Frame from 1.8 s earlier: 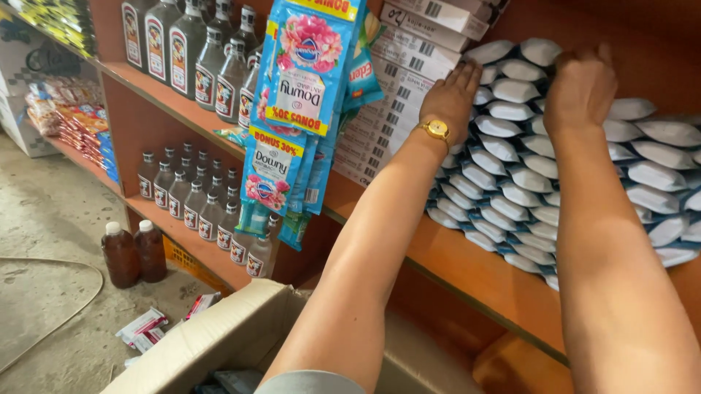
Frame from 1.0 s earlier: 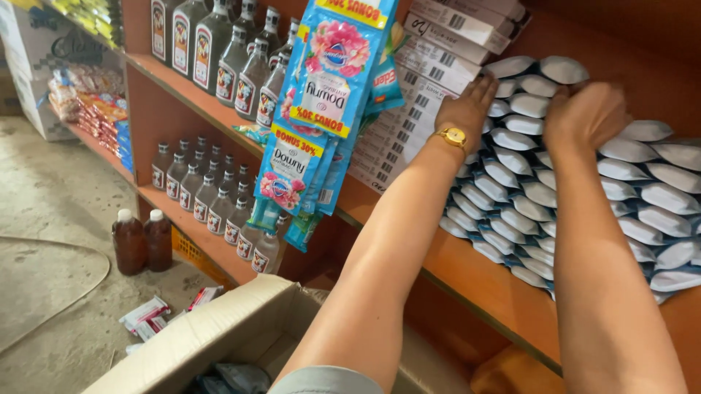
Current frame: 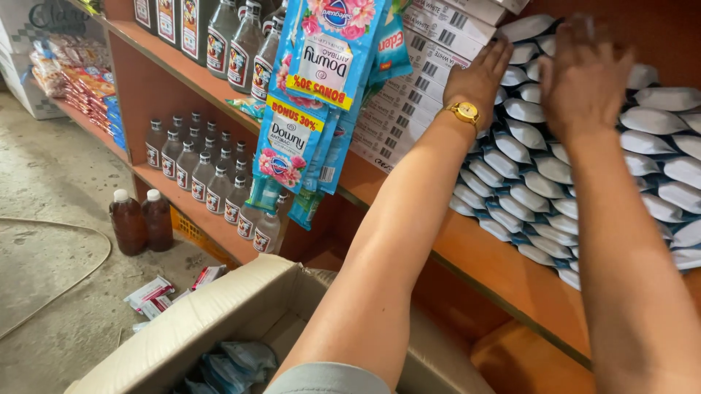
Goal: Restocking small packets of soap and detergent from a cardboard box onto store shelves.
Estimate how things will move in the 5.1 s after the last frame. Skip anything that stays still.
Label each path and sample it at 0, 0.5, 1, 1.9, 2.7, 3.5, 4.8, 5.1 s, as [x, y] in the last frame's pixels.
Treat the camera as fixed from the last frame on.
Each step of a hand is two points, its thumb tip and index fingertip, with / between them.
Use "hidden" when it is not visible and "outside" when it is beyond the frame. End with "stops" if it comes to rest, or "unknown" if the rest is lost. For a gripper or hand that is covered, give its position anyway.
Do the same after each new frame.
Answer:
left hand: [481, 106]/[509, 42] [479, 112]/[506, 49] [395, 233]/[417, 211] [269, 362]/[273, 360] outside outside outside outside
right hand: [551, 60]/[571, 31] [527, 92]/[545, 58] [482, 292]/[478, 274] outside outside outside outside/[391, 393] outside/[393, 376]

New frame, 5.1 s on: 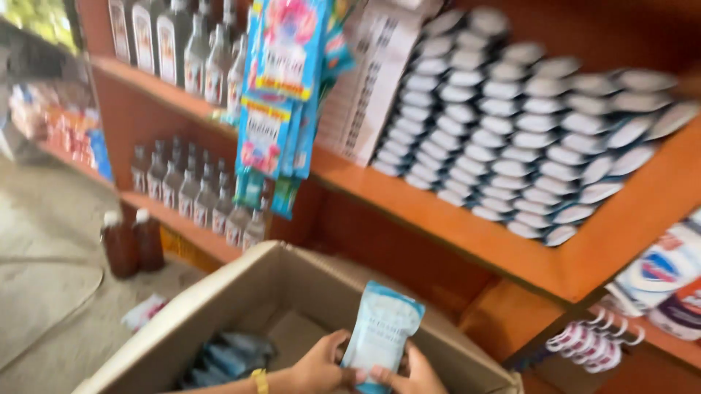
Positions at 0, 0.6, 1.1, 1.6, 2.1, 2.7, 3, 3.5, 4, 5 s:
blue and white soap pouch: [381, 334] [406, 287] [432, 183] [425, 173] [523, 61] [553, 56] [552, 54] [557, 53] [562, 55] hidden
left hand: [363, 373]/[365, 345] [381, 315]/[375, 301] [413, 212]/[408, 204] [410, 202]/[403, 195] [497, 97]/[483, 90] [499, 79]/[511, 56] [490, 91]/[516, 55] [487, 94]/[516, 56] [471, 112]/[504, 88] [299, 335]/[305, 332]

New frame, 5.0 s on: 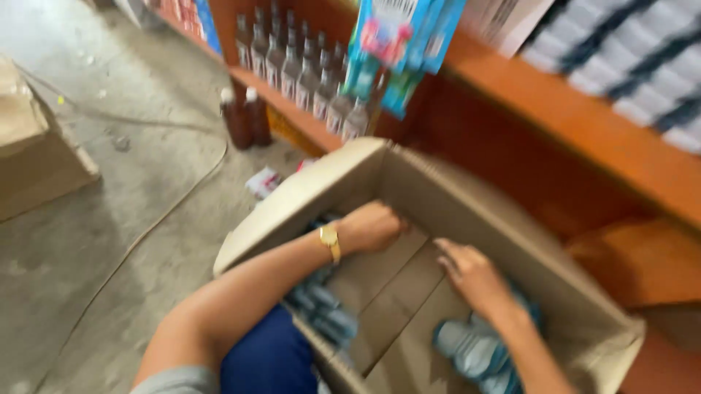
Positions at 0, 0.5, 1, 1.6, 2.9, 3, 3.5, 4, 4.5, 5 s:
blue and white soap pouch: hidden [486, 322] [492, 334] [477, 285] [504, 211] [503, 210] [498, 209] [488, 218] [493, 221] [483, 230]
left hand: [393, 236]/[398, 233] [363, 281]/[367, 283] [418, 307]/[422, 309] [443, 301]/[449, 271] [487, 249]/[479, 211] [486, 247]/[479, 210] [485, 244]/[477, 215] [474, 242]/[470, 221] [478, 244]/[475, 202] [462, 216]/[458, 212]
right hand: [441, 262]/[438, 240] [472, 300]/[474, 298] [478, 355]/[490, 344] [489, 290]/[487, 280] [495, 253]/[486, 257] [495, 253]/[486, 257] [494, 248]/[482, 253] [509, 238]/[495, 238] [515, 234]/[498, 247] [504, 242]/[496, 254]

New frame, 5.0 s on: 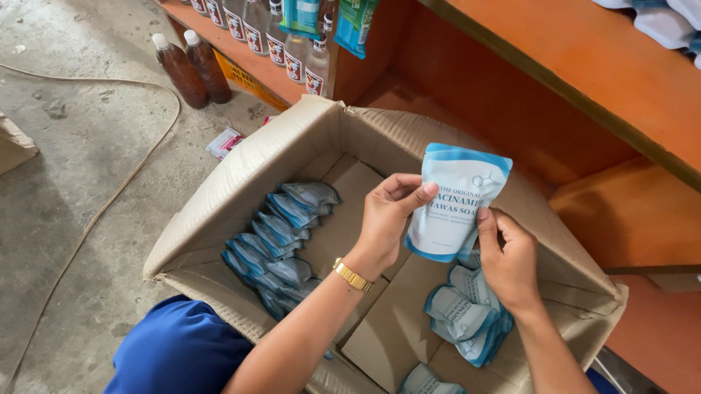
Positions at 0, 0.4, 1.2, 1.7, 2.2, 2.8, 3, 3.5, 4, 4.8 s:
blue and white soap pouch: [456, 204] [447, 209] [482, 188] outside hidden outside outside outside hidden hidden
left hand: [433, 187]/[430, 182] [425, 186]/[421, 186] [467, 212]/[448, 176] [682, 110]/[665, 65] unknown
right hand: [481, 214]/[472, 226] [473, 219]/[463, 222] [498, 224]/[525, 195] [678, 173]/outside unknown

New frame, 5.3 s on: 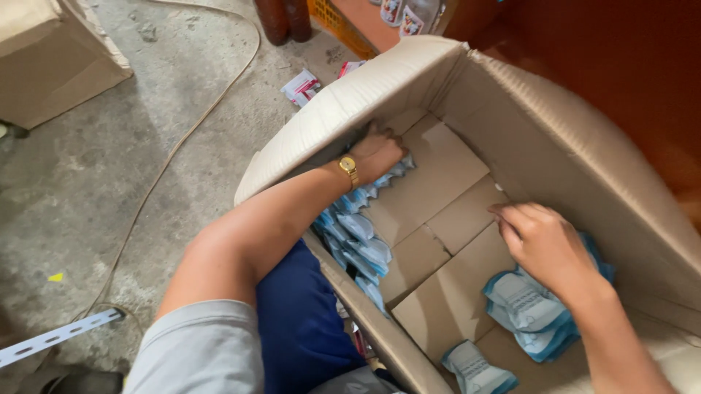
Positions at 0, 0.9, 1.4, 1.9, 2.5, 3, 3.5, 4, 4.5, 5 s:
blue and white soap pouch: [396, 163] [475, 185] [494, 171] [521, 156] outside outside outside outside hidden hidden
left hand: [390, 157]/[398, 158] [461, 164]/[441, 167] [471, 164]/[472, 155] [487, 191]/[496, 159] [658, 73]/[664, 15] outside outside outside [511, 31]/outside [462, 84]/[487, 70]
right hand: [505, 223]/[496, 211] [480, 220]/[485, 197] [496, 213]/[491, 196] [519, 202]/[558, 158] [671, 93]/outside outside outside outside outside outside

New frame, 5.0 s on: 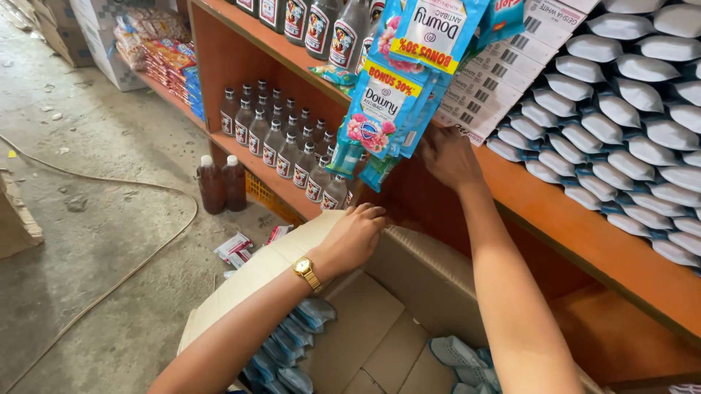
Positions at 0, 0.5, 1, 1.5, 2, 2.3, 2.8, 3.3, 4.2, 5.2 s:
blue and white soap pouch: hidden hidden hidden hidden hidden hidden hidden [445, 74] [458, 87] [449, 89]
blue and white soap pouch: hidden [322, 304] [322, 304] [328, 306] [352, 296] [386, 285] [516, 118] [499, 110] [505, 111] [492, 106]
left hand: [374, 233]/[389, 224] [372, 244]/[376, 242] [335, 280]/[339, 279] [324, 293]/[325, 293] [349, 275]/[353, 273] [373, 264]/[377, 243] [451, 142]/[452, 130] [436, 112]/[425, 85] [431, 105]/[443, 72] [425, 101]/[419, 89]
right hand: [421, 139]/[424, 121] [432, 148]/[437, 140] [364, 285]/[356, 277] [341, 311]/[339, 287] [357, 311]/[362, 306] [391, 305]/[392, 295] [493, 142]/[509, 153] [481, 132]/[490, 128] [488, 132]/[494, 128] [477, 132]/[484, 135]

